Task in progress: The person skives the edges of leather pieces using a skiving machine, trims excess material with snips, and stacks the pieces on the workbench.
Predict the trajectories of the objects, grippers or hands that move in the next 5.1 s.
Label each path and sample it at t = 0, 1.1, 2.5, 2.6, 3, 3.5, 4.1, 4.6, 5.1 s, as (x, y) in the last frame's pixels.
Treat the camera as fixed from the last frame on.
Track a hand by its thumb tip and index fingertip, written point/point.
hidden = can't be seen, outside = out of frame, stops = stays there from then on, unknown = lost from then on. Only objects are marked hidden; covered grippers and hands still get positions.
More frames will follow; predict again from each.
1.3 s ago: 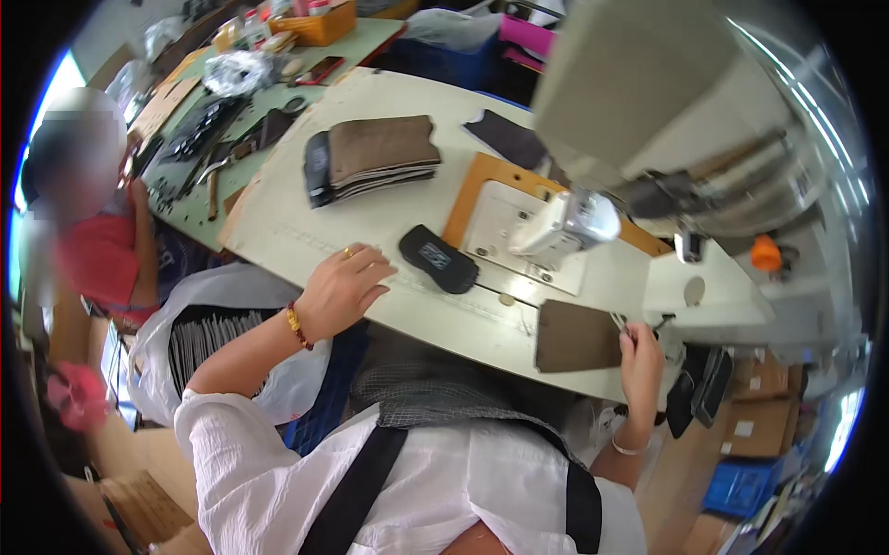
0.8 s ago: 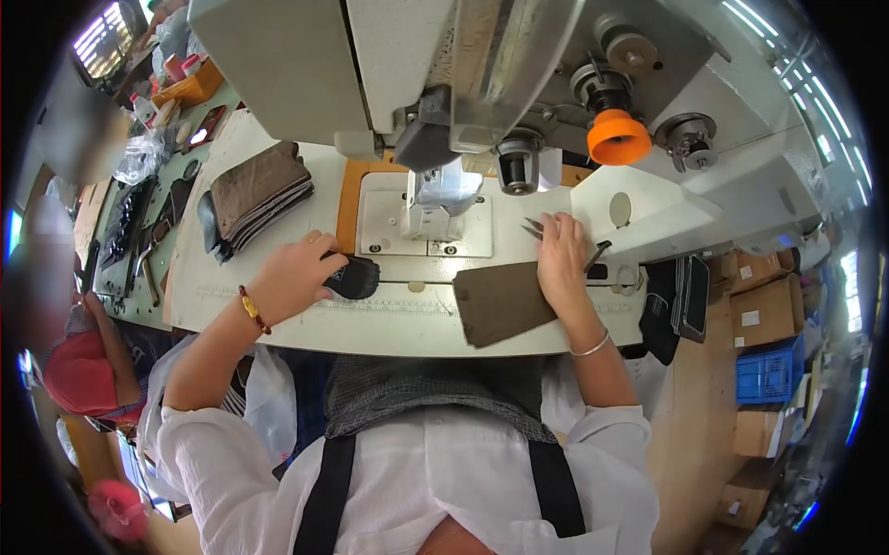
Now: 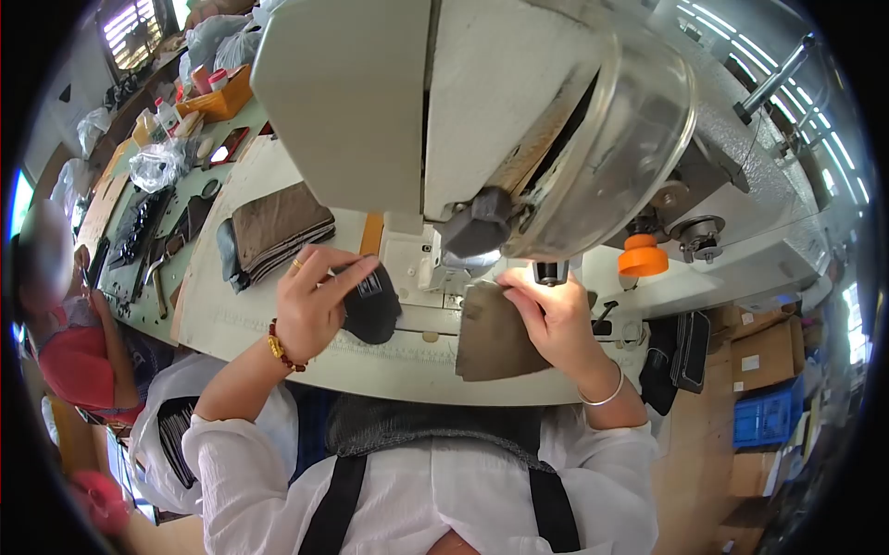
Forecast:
brown rectangular piece: (497, 333) (487, 317) (485, 312) (483, 311) (477, 311) (459, 310) (481, 315) (486, 295) (487, 296)
black rounded piece with white label: (369, 302) (442, 306) (432, 303) (431, 305) (427, 299) (416, 293) (438, 309) stops
left hand: (346, 291)/(374, 265) (424, 282)/(429, 276) (424, 273)/(439, 259) (419, 277)/(434, 265) (420, 264)/(440, 252) (436, 279)/(442, 259) (419, 293)/(438, 281) (430, 292)/(447, 283) (427, 300)/(442, 293)
right hand: (512, 291)/(511, 286) (515, 292)/(512, 265) (514, 284)/(508, 257) (508, 288)/(505, 257) (484, 301)/(491, 257) (487, 329)/(478, 311) (492, 327)/(482, 316) (495, 323)/(481, 317) (490, 334)/(475, 326)

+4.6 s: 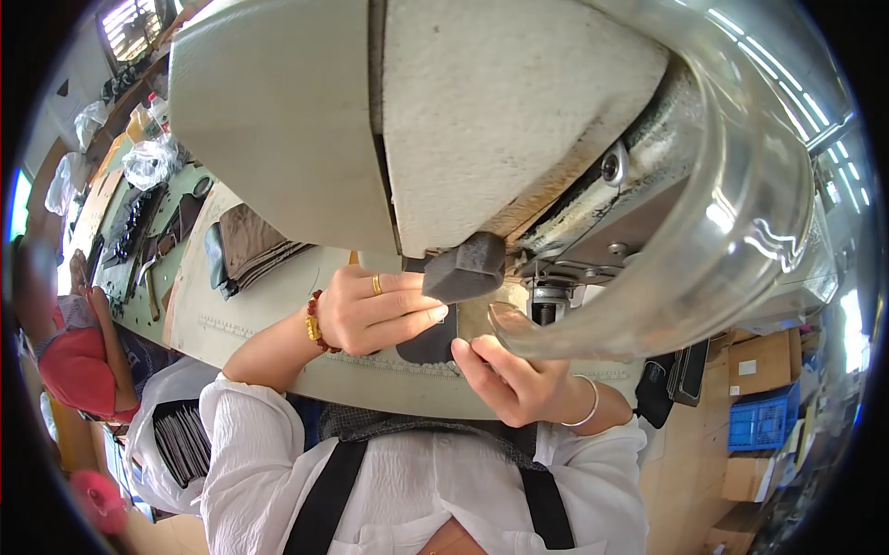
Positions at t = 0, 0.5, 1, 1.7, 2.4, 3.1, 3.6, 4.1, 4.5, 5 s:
brown rectangular piece: (478, 319) (479, 320) (470, 330) hidden hidden hidden hidden hidden hidden (270, 210)
black rounded piece with white label: (428, 330) (429, 332) (430, 338) hidden hidden hidden hidden hidden hidden (217, 239)
left hand: (418, 316)/(436, 308) (416, 320)/(432, 314) (419, 328)/(432, 319) (412, 287)/(416, 288) (408, 285)/(420, 282) (405, 291)/(411, 294) (411, 280)/(417, 271) (400, 240)/(400, 222) (386, 147)/(396, 128) (219, 220)/(227, 214)
right hand: (487, 350)/(471, 346) (481, 362)/(465, 356) (467, 363)/(455, 356) (476, 318)/(456, 310) (479, 311)/(470, 291) (494, 320)/(480, 304) (504, 318)/(486, 309) (511, 386)/(484, 396) outside outside

